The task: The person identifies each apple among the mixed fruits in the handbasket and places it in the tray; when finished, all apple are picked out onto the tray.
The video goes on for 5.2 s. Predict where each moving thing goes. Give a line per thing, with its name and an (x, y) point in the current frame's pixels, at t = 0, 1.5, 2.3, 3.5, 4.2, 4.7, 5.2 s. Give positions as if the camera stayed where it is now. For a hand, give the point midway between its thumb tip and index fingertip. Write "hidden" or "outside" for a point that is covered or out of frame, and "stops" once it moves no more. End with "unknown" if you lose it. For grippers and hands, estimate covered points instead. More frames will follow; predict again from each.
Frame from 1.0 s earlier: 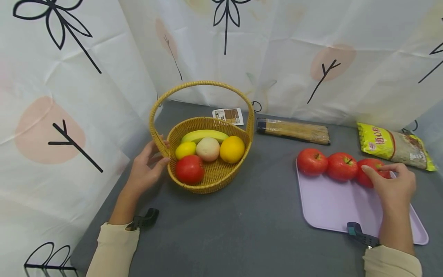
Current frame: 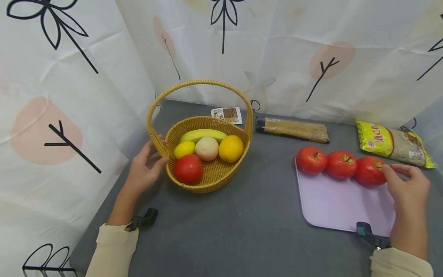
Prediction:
right hand: (392, 166) (307, 146) (225, 160) (195, 173) (186, 167) (183, 169) (183, 173)

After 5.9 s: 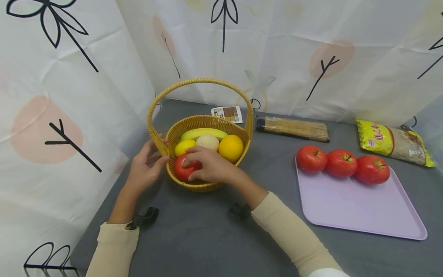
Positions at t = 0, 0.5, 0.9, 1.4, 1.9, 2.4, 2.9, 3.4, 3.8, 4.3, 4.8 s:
red apple: (187, 168) (187, 168) (187, 167) (187, 168) (186, 167) (187, 168) (187, 166) (187, 166) (192, 167) (207, 167) (231, 169)
right hand: (184, 174) (180, 173) (180, 173) (181, 171) (182, 172) (181, 173) (181, 170) (184, 173) (190, 173) (206, 177) (231, 178)

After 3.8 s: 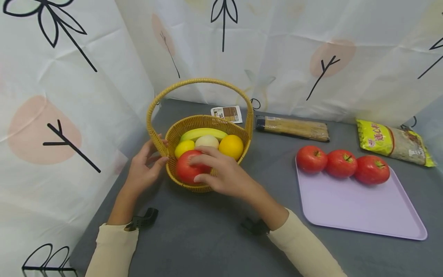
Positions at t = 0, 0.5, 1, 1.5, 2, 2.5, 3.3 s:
red apple: (192, 168) (207, 168) (231, 169) (265, 175) (299, 179) (316, 184) (318, 186)
right hand: (190, 174) (207, 178) (232, 179) (267, 184) (302, 185) (317, 187) (322, 189)

